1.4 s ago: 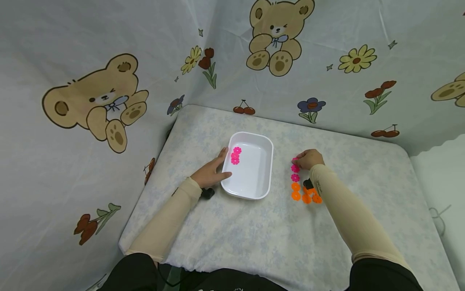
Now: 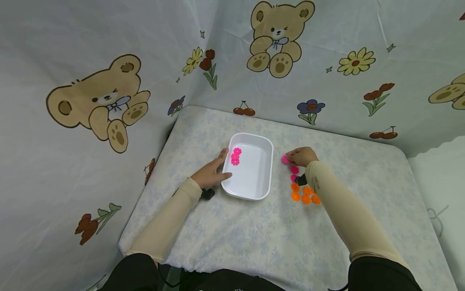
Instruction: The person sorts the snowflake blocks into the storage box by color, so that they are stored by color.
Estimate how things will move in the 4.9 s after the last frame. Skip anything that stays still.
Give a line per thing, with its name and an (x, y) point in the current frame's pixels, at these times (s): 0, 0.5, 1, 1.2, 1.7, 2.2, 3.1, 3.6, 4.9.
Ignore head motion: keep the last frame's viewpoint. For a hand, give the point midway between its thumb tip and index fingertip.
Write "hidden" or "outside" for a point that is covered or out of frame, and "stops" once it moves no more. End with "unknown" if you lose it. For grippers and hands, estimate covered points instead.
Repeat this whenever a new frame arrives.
pink snowflake block: (286, 159) (281, 155) (272, 151) (267, 151) (248, 154) (232, 162) (232, 170) stops
right hand: (290, 157) (285, 153) (277, 148) (271, 149) (252, 153) (236, 160) (236, 168) (239, 165) (279, 159)

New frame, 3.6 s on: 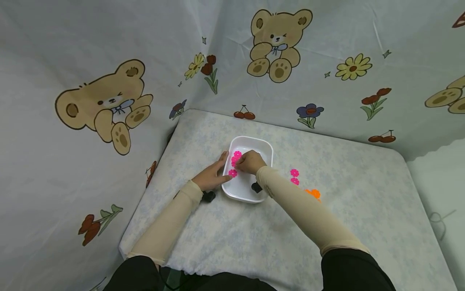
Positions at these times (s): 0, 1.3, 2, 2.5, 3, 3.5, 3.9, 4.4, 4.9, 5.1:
pink snowflake block: (294, 173) (294, 173) (294, 173) (295, 172) (295, 173) (295, 171) (290, 169) (280, 160) (273, 156) (267, 157)
right hand: (239, 168) (278, 162) (303, 171) (301, 173) (299, 175) (299, 170) (294, 167) (283, 159) (276, 156) (270, 156)

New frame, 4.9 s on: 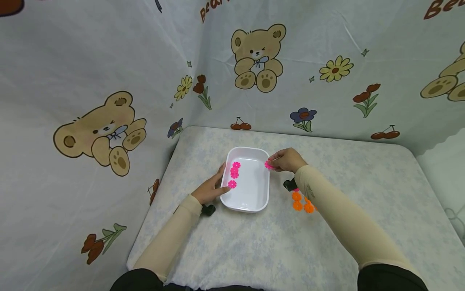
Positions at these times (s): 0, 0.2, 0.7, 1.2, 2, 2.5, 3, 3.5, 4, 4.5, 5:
pink snowflake block: (268, 164) (262, 165) (241, 170) (229, 190) stops
right hand: (271, 163) (265, 164) (244, 169) (233, 188) (235, 190) (245, 181) (273, 177) (298, 184) (302, 184) (299, 189) (298, 187)

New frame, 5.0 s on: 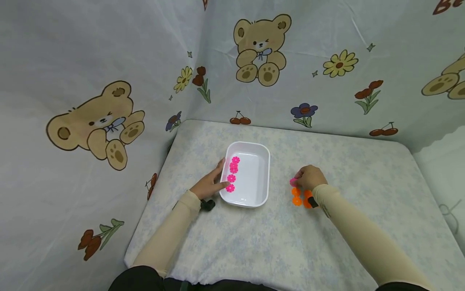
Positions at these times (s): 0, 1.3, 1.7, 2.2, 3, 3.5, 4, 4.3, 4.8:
pink snowflake block: (294, 181) (278, 178) (276, 173) (267, 170) (229, 182) (227, 192) stops
right hand: (297, 183) (280, 175) (278, 170) (269, 169) (232, 185) (233, 191) (232, 191) (231, 191) (243, 181)

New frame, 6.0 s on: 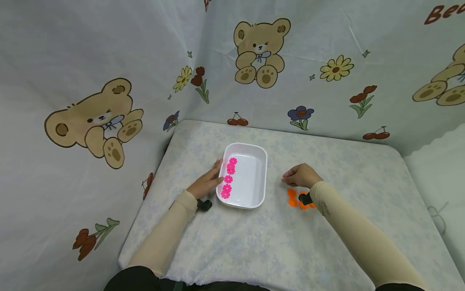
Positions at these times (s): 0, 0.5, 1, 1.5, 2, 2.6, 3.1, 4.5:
orange snowflake block: (292, 193) (292, 193) (292, 192) (291, 192) (290, 190) (280, 183) (275, 178) (241, 159)
right hand: (286, 181) (300, 189) (295, 193) (295, 194) (292, 189) (282, 181) (277, 177) (244, 158)

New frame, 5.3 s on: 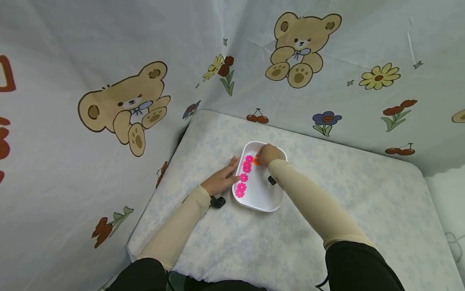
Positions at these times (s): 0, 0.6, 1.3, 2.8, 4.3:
orange snowflake block: hidden hidden hidden (330, 205) (291, 175)
right hand: (260, 160) (262, 159) (292, 169) (332, 205) (293, 172)

